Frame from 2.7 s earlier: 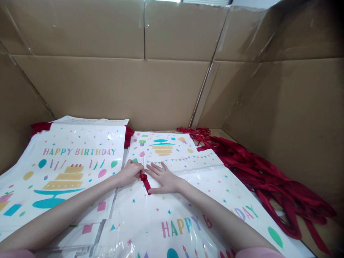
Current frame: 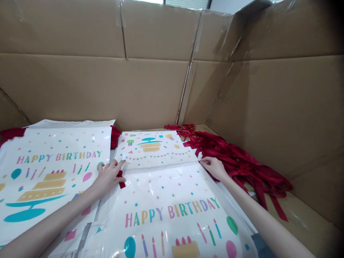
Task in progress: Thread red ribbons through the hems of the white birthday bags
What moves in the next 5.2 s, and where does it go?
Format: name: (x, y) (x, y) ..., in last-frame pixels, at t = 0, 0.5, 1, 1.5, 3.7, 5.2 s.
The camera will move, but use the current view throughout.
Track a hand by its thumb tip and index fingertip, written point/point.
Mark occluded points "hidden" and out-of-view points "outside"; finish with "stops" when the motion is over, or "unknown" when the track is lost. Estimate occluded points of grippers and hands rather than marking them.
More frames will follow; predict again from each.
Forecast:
white birthday bag with ribbon: (169, 213) (169, 212) (168, 212) (170, 212) (164, 213) (159, 213)
thin metal threading rod: hidden hidden hidden hidden (160, 141) (152, 146)
left hand: (123, 174)/(125, 162) (122, 175)/(127, 159) (123, 176)/(130, 163) (125, 177)/(129, 168) (119, 180)/(125, 166) (113, 171)/(120, 173)
right hand: (201, 162)/(201, 163) (202, 162)/(200, 163) (201, 160)/(203, 163) (204, 158)/(206, 161) (204, 134)/(206, 133) (124, 188)/(116, 184)

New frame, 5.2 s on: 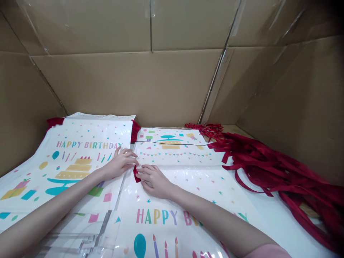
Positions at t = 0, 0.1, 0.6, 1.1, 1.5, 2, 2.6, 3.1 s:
left hand: (133, 164)/(139, 166) (130, 163)/(139, 169) (130, 165)/(133, 172) (138, 164)/(132, 167) (137, 167)/(132, 167) (140, 166)/(136, 164) (139, 168)/(137, 158) (139, 168)/(135, 158)

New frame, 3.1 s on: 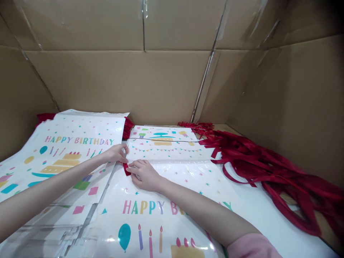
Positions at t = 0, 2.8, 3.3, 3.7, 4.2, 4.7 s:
white birthday bag with ribbon: (167, 210) (163, 207) (165, 202) (167, 207) (168, 210) (168, 211)
knotted red ribbon: (126, 169) (110, 167) (112, 164) (112, 168) (115, 171) (120, 169)
left hand: (129, 162)/(126, 153) (115, 157)/(112, 158) unknown
right hand: (132, 176)/(126, 172) (207, 157)/(209, 155) (208, 157)/(209, 156) (207, 152)/(205, 149) (179, 166)/(178, 156) (163, 169)/(157, 158)

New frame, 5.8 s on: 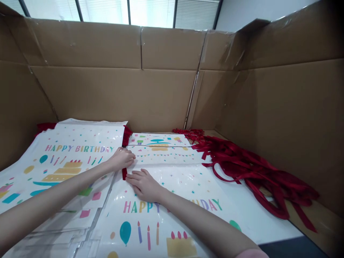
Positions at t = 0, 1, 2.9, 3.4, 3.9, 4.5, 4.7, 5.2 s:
white birthday bag with ribbon: (167, 211) (175, 205) (169, 109) (87, 137) (49, 149) (80, 146) (82, 148) (79, 151)
knotted red ribbon: (124, 173) (122, 171) (49, 76) (4, 87) outside (52, 123) hidden hidden
left hand: (133, 160)/(135, 160) (137, 142)/(140, 147) unknown
right hand: (133, 187)/(125, 182) (170, 149)/(167, 143) unknown

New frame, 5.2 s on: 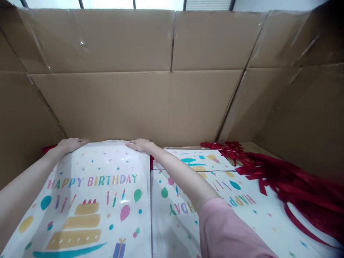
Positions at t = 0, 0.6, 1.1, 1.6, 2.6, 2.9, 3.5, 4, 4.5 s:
white birthday bag with ribbon: (94, 190) (89, 216) (94, 213) stops
red ribbon strip: hidden hidden hidden (341, 235) (290, 171) (209, 146) (268, 211) (247, 193) (264, 228)
left hand: (89, 142)/(85, 142) (152, 149)/(150, 150) (318, 221)/(301, 213) (328, 231)/(327, 234) (272, 165)/(266, 164) (196, 139)/(191, 140) (286, 205)/(252, 196) (190, 192)/(174, 194) (205, 207)/(189, 206)
right hand: (125, 144)/(130, 143) (144, 237)/(141, 228) (341, 242)/outside outside outside outside (298, 201)/(262, 182) outside/(343, 211) (327, 182)/(334, 189)

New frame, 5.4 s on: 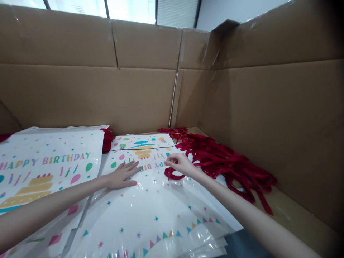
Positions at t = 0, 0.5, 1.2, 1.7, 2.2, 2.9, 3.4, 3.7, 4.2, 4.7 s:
thin metal threading rod: (142, 148) (142, 150) (143, 143) (119, 101) (113, 172) (110, 190) (121, 217) (155, 221) (235, 154) (210, 193)
red ribbon strip: (172, 173) (174, 172) (177, 174) (176, 175) (174, 178) (174, 186) (186, 201) (215, 198) (259, 183) (237, 231)
white birthday bag: (150, 192) (150, 192) (150, 192) (150, 192) (150, 192) (150, 192) (150, 192) (150, 192) (144, 185) (145, 192)
left hand: (135, 184)/(142, 168) (133, 158)/(132, 160) (138, 144)/(137, 147) (100, 142)/(103, 146) (94, 176)/(95, 177) (95, 195)/(97, 198) (102, 228)/(102, 235) outside/(148, 257) (192, 209)/(188, 192) (194, 227)/(189, 217)
right hand: (165, 162)/(167, 167) (172, 163)/(169, 160) (181, 162)/(181, 163) (180, 159)/(180, 160) (177, 168)/(178, 167) (178, 182)/(176, 175) (192, 193)/(187, 186) (230, 177)/(221, 170) (239, 152)/(244, 158) (214, 210)/(222, 206)

